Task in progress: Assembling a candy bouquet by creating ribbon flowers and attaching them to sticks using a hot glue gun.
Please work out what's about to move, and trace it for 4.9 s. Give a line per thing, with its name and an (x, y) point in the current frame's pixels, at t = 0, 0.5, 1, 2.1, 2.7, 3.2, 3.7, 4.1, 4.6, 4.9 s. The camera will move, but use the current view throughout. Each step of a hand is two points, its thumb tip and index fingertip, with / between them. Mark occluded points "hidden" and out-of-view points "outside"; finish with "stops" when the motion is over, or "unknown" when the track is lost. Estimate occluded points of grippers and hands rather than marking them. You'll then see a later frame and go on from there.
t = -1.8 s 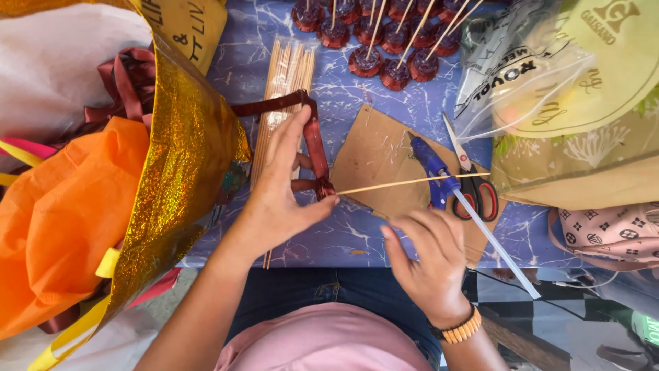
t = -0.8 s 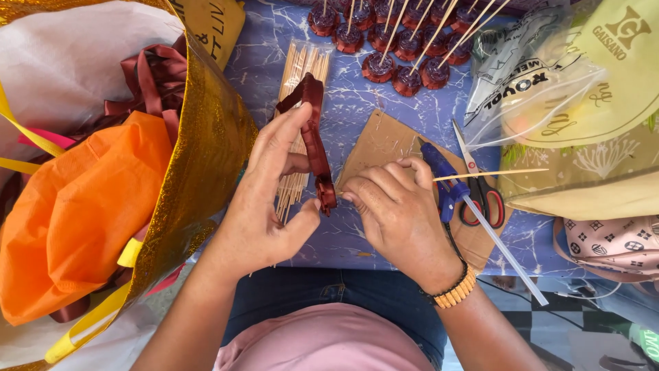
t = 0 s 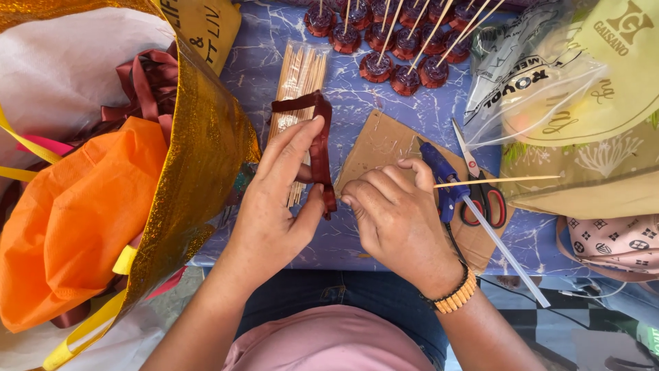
maroon ribbon flower on a wooden skewer: (326, 196) (329, 195) (330, 197) (329, 201) (329, 199) (327, 204) (328, 207) (333, 206) (353, 191) (361, 183)
left hand: (316, 190)/(321, 122) (315, 192)/(317, 121) (313, 213)/(336, 135) (314, 193)/(321, 139) (315, 193)/(322, 143) (309, 194)/(325, 145) (309, 216)/(331, 159) (306, 148)/(319, 131) (353, 133)/(382, 111) (354, 174)/(393, 111)
right hand: (355, 192)/(349, 201) (354, 192)/(350, 201) (359, 192)/(351, 199) (354, 195)/(351, 198) (351, 195)/(350, 198) (354, 200)/(344, 204) (360, 210)/(342, 206) (373, 209)/(351, 207) (389, 191)/(371, 195) (387, 184)/(375, 192)

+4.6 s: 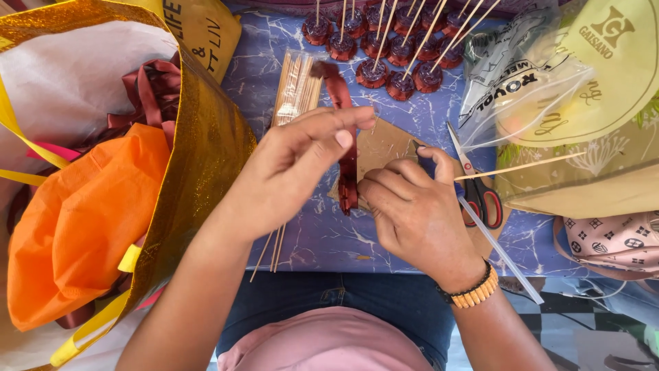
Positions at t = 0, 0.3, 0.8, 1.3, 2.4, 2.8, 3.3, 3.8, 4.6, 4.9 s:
maroon ribbon flower on a wooden skewer: (348, 193) (355, 185) (353, 185) (353, 187) (341, 197) (340, 197) (336, 203) (336, 202) (331, 206) (325, 213)
left hand: (345, 137)/(374, 116) (347, 176)/(383, 116) (339, 184)/(372, 121) (340, 189)/(374, 139) (341, 196)/(349, 141) (344, 209)/(359, 151) (324, 181)/(341, 146) (319, 197)/(346, 147) (334, 223)/(343, 155) (332, 232)/(344, 167)
right hand: (383, 193)/(367, 197) (382, 186)/(370, 194) (380, 186)/(368, 194) (379, 189)/(369, 195) (373, 196)/(366, 202) (374, 198)/(363, 203) (357, 196)/(362, 204) (362, 196)/(357, 204) (372, 157)/(361, 160) (338, 146)/(336, 156)

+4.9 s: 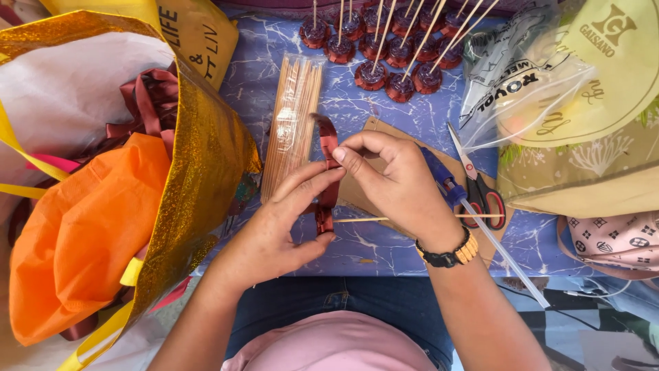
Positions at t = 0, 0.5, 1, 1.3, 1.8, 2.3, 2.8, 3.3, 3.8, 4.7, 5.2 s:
maroon ribbon flower on a wooden skewer: (324, 218) (321, 223) (317, 225) (318, 227) (306, 212) (305, 189) (296, 188) (302, 190) (310, 195) (330, 213) (327, 212)
blue hot glue gun: (443, 179) (443, 179) (443, 179) (443, 179) (443, 179) (443, 179) (442, 199) (435, 201) (438, 195) (384, 166) (374, 181)
left hand: (331, 237)/(342, 172) (326, 240)/(329, 155) (323, 244)/(330, 163) (325, 246)/(337, 167) (312, 229)/(304, 145) (309, 200)/(285, 130) (300, 195)/(271, 127) (308, 198)/(279, 128) (316, 204)/(294, 133) (339, 225)/(333, 150) (335, 223)/(330, 148)
right hand: (335, 151)/(333, 161) (336, 150)/(341, 158) (341, 148)/(339, 148) (345, 160)/(342, 159) (387, 157)/(381, 173) (439, 232)/(448, 244) (431, 204)/(446, 196) (472, 228)/(481, 230) (426, 198)/(440, 192) (385, 167)/(406, 177) (381, 182)/(413, 192)

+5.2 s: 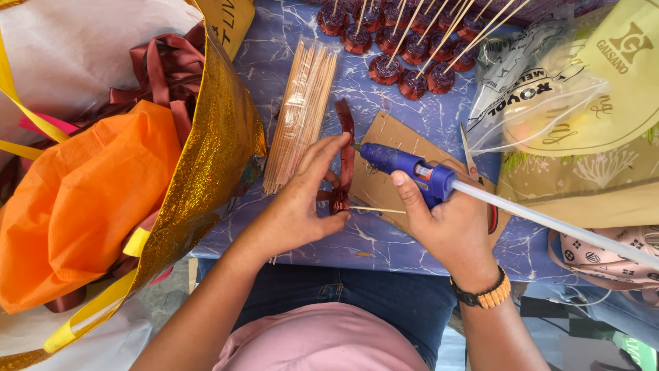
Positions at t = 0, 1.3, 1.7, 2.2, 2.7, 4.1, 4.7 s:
maroon ribbon flower on a wooden skewer: (339, 202) (329, 186) (318, 170) (330, 171) (358, 202) (358, 219) (364, 215)
blue hot glue gun: (410, 170) (430, 217) (453, 198) (459, 189) stops
left hand: (345, 214)/(348, 137) (333, 201)/(324, 119) (324, 185)/(296, 103) (338, 186)/(307, 99) (364, 219)/(345, 118) (338, 166)/(346, 118) (366, 199)/(377, 119)
right hand: (397, 176)/(427, 189) (420, 225)/(432, 237) (442, 206)/(447, 213) (437, 256)/(441, 275) (374, 213)/(375, 204) (390, 218)/(370, 220) (386, 213)/(373, 218)

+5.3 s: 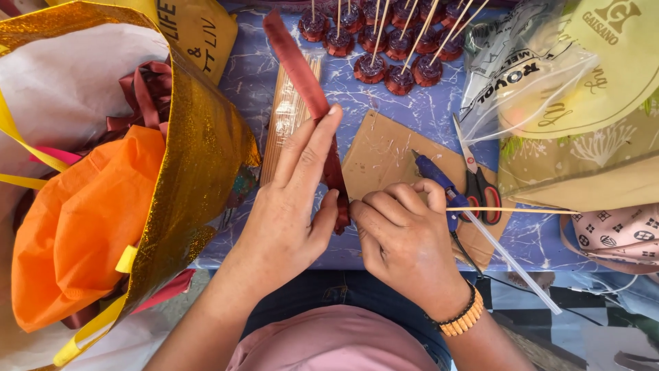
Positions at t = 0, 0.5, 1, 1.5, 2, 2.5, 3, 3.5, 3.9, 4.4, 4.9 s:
left hand: (328, 195)/(335, 114) (315, 204)/(330, 110) (322, 206)/(331, 115) (322, 212)/(342, 133) (325, 221)/(352, 151) (327, 221)/(345, 158) (328, 214)/(345, 149) (341, 223)/(346, 166) (335, 224)/(347, 171) (323, 211)/(341, 173) (320, 205)/(341, 160)

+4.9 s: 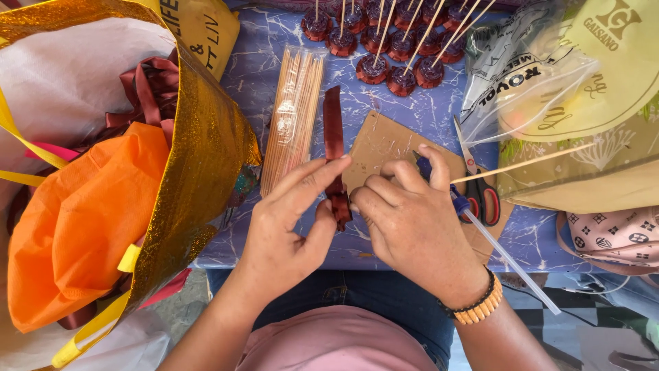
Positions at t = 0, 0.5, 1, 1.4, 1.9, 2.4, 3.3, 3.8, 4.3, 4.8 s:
maroon ribbon flower on a wooden skewer: (340, 207) (345, 191) (349, 191) (354, 190) (358, 204) (354, 211) (338, 215) stops
left hand: (322, 205)/(345, 160) (332, 185)/(351, 149) (345, 199)/(358, 157) (351, 205)/(361, 160) (344, 207)/(358, 194) (343, 230)/(351, 225) (326, 192)/(319, 171) (322, 202)/(317, 161) (322, 204)/(318, 161) (323, 211)/(325, 160)
right hand: (372, 205)/(368, 210) (379, 184)/(370, 192) (378, 185)/(372, 184) (376, 186)/(380, 188) (379, 189)/(386, 203) (368, 198)/(388, 209) (364, 210)/(368, 210) (364, 204)/(374, 213) (361, 206)/(369, 210) (367, 202)/(377, 211)

